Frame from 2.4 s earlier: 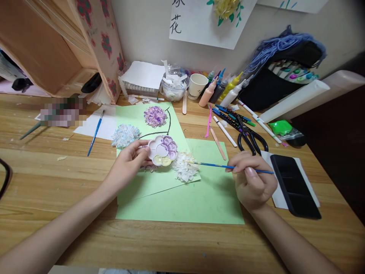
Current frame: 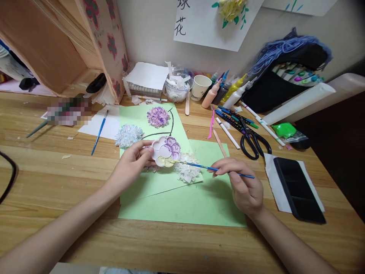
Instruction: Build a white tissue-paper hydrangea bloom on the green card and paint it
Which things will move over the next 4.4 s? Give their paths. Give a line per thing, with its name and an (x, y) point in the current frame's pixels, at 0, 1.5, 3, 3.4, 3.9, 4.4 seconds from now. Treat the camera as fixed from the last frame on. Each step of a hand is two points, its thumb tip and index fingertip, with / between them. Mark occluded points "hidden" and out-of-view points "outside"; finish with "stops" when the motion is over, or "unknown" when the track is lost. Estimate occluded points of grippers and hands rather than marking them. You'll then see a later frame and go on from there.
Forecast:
thin blue paintbrush: (212, 169) (234, 158) (210, 170) (211, 168) (227, 157) (229, 156)
right hand: (229, 173)/(217, 176) (251, 156)/(244, 163) (230, 174)/(219, 176) (230, 173)/(218, 175) (243, 152)/(238, 157) (245, 152)/(237, 158)

